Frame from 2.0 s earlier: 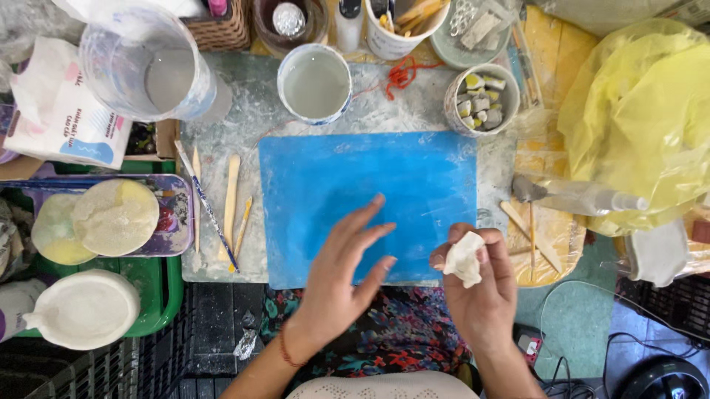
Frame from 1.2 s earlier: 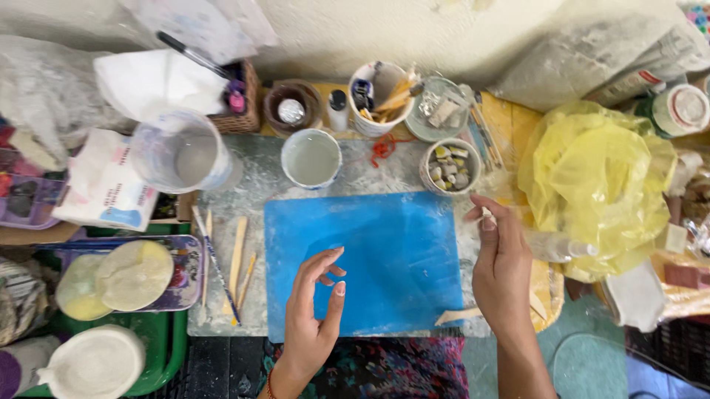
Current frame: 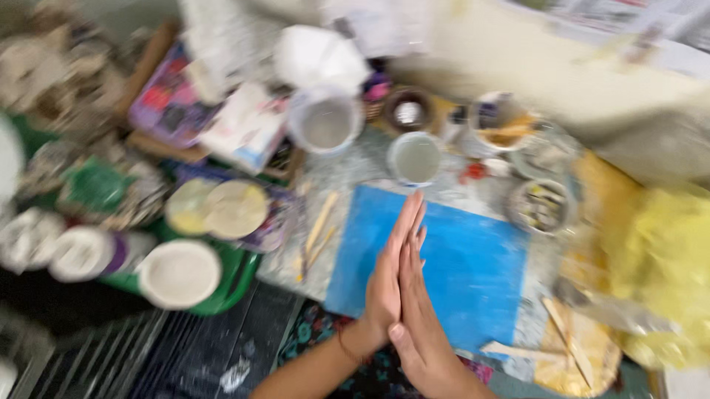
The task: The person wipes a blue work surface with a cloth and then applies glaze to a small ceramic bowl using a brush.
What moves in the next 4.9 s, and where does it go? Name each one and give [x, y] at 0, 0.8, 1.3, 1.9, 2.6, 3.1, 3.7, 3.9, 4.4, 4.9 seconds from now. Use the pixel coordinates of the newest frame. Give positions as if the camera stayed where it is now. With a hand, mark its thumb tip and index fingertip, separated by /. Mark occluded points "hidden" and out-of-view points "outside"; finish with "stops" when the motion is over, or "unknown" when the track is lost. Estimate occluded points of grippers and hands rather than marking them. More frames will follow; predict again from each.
small white footed ceramic bowl: [180, 274] [180, 274] [188, 292] [311, 268] [461, 268] [461, 256] [441, 258] [442, 255] stops
left hand: [395, 250]/[411, 205] [186, 343]/[137, 332] [179, 327]/[161, 307] [247, 329]/[234, 288] [438, 297]/[425, 255] [415, 257]/[433, 239] [423, 265]/[414, 235] [416, 252]/[406, 233] [394, 243]/[384, 242] [417, 247]/[405, 212]
right hand: [393, 321]/[408, 251] [226, 305]/[226, 265] [212, 286]/[211, 261] [309, 255]/[297, 246] [444, 270]/[429, 256] [481, 268]/[467, 258] [460, 276]/[468, 265] [493, 268]/[484, 287] [487, 266]/[482, 285] [460, 262]/[469, 237]

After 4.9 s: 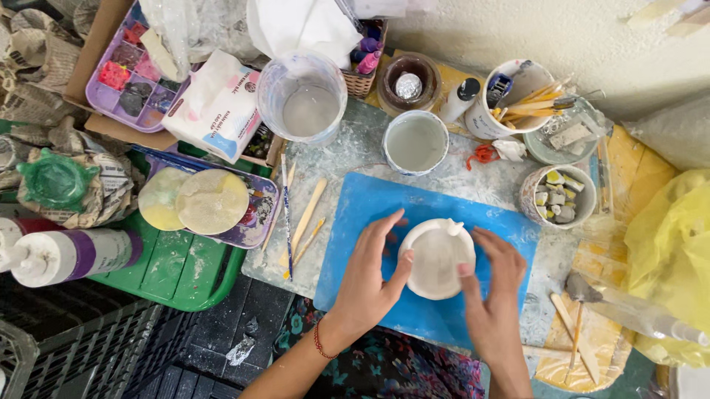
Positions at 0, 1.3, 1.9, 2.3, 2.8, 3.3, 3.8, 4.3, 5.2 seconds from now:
small white footed ceramic bowl: [437, 258] [443, 264] [442, 266] [437, 265] [437, 265] [441, 263] [409, 271] [424, 272] [455, 245]
left hand: [412, 254]/[400, 213] [429, 265]/[420, 215] [461, 313]/[447, 226] [429, 270]/[423, 224] [403, 265]/[392, 270] [385, 282]/[369, 230] [401, 271]/[399, 224] [384, 234]/[446, 225] [416, 281]/[397, 233]
right hand: [463, 267]/[474, 239] [555, 295]/[532, 300] [550, 303]/[532, 310] [620, 344]/[592, 355] [510, 304]/[518, 324] [460, 264]/[484, 236] [399, 320]/[428, 277] [476, 302]/[497, 283] [463, 273]/[470, 237]

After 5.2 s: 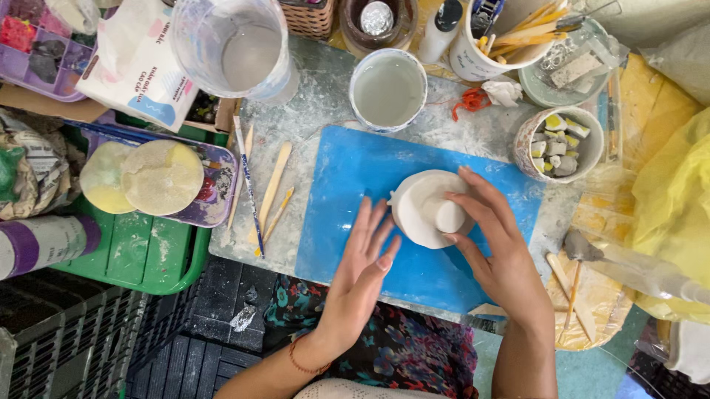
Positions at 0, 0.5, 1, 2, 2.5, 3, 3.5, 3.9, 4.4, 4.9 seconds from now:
long wooden modeling tool with angled tip: [488, 310] [488, 310] [488, 310] [538, 277] [589, 145] [591, 159] [592, 143] [597, 166] [595, 141] [586, 145]
left hand: [387, 255]/[368, 199] [427, 262]/[394, 175] [438, 251]/[428, 171] [415, 252]/[390, 200] [405, 236]/[370, 191] [400, 234]/[369, 191] stops
right hand: [444, 238]/[449, 197] [477, 263]/[504, 210] [593, 312]/[609, 306] [555, 292]/[564, 272] [623, 157]/[616, 143] [595, 141]/[599, 136] [622, 149]/[609, 130] [610, 137]/[602, 139] [624, 150]/[616, 120] [601, 139]/[596, 137]

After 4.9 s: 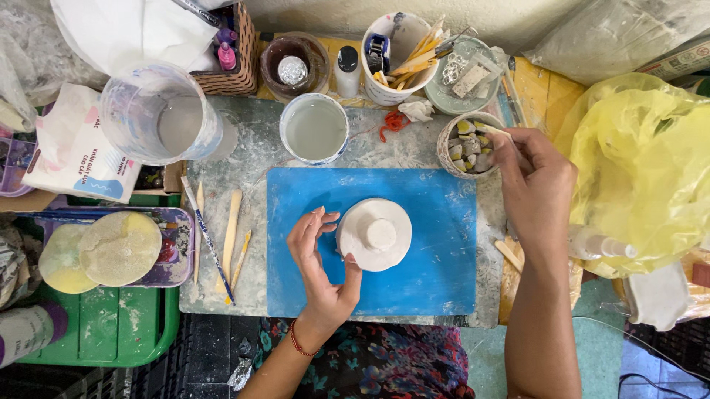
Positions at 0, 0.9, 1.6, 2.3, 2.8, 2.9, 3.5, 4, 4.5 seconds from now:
small white footed ceramic bowl: [374, 234] [373, 234] [372, 234] [374, 234] [372, 234] [372, 235] [370, 237] [357, 245] [341, 256]
long wooden modeling tool with angled tip: [506, 142] [505, 134] [503, 134] [510, 133] [504, 130] [502, 129] [508, 123] [501, 175] [496, 219]
left hand: [353, 249]/[316, 217] [348, 250]/[317, 215] [347, 249]/[316, 212] [348, 251]/[316, 213] [346, 250]/[314, 212] [345, 250]/[313, 212] [349, 251]/[316, 212] [350, 264]/[346, 256] [215, 283]/[175, 272]
right hand: [499, 138]/[496, 136] [507, 142]/[496, 131] [508, 143]/[493, 127] [510, 142]/[506, 132] [505, 150]/[499, 108] [500, 148]/[497, 112] [509, 137]/[512, 108] [516, 187]/[532, 149] [495, 208]/[532, 196]

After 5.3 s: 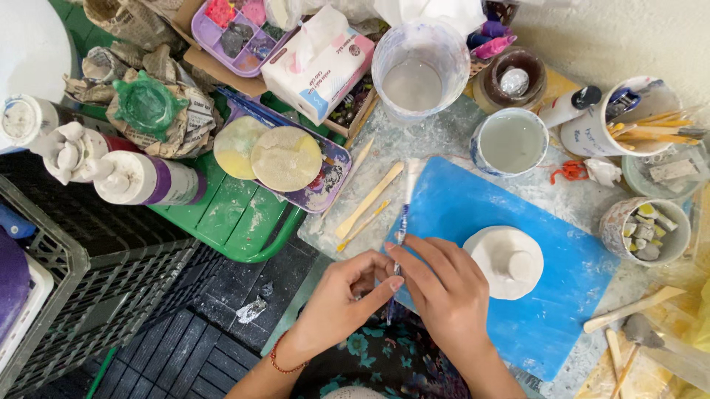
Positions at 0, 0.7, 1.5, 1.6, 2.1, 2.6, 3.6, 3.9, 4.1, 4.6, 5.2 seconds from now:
blue-handled paintbrush: [399, 246] [438, 306] [579, 167] [568, 164] [589, 171] [584, 219] [583, 375] [585, 384] [530, 378] [519, 384] [584, 382]
left hand: [398, 284]/[393, 278] [432, 227]/[439, 232] [498, 322]/[509, 235] [502, 324]/[514, 238] [499, 314]/[508, 233] [502, 308]/[507, 228] [510, 312]/[501, 220] [511, 313]/[502, 222] stops
right hand: [404, 273]/[399, 248] [424, 316]/[429, 306] [563, 160]/[555, 163] [557, 160]/[547, 160] [583, 159]/[577, 160] [579, 201]/[568, 195] [581, 364]/[582, 355] [595, 376]/[601, 373] [546, 370]/[536, 371] [534, 369]/[523, 365] [588, 369]/[583, 359]

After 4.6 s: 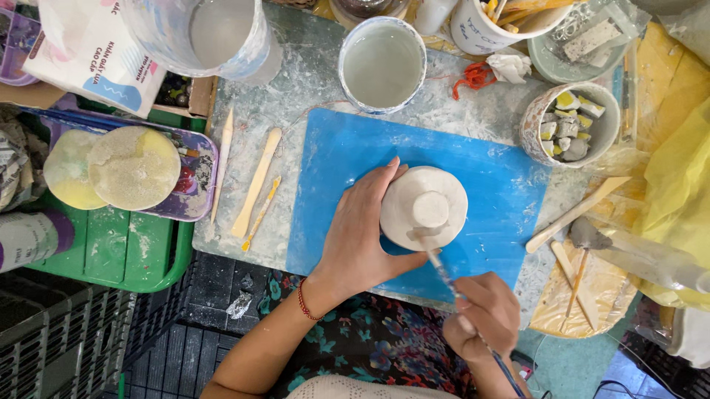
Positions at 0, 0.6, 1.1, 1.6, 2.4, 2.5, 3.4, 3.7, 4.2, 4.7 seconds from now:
blue-handled paintbrush: [472, 316] [535, 294] [467, 302] [463, 319] [534, 262] [550, 265] [564, 279] [484, 323] [512, 306] [542, 297]
left hand: [434, 257]/[393, 159] [435, 253]/[397, 163] [431, 257]/[400, 163] [432, 255]/[400, 163] [432, 252]/[403, 164] stops
right hand: [474, 304]/[469, 299] [528, 286]/[528, 272] [465, 295]/[464, 289] [458, 308]/[458, 299] [529, 257]/[521, 253] [548, 258]/[537, 250] [558, 266]/[554, 256] [468, 304]/[469, 295] [506, 300]/[496, 287] [531, 286]/[532, 270]

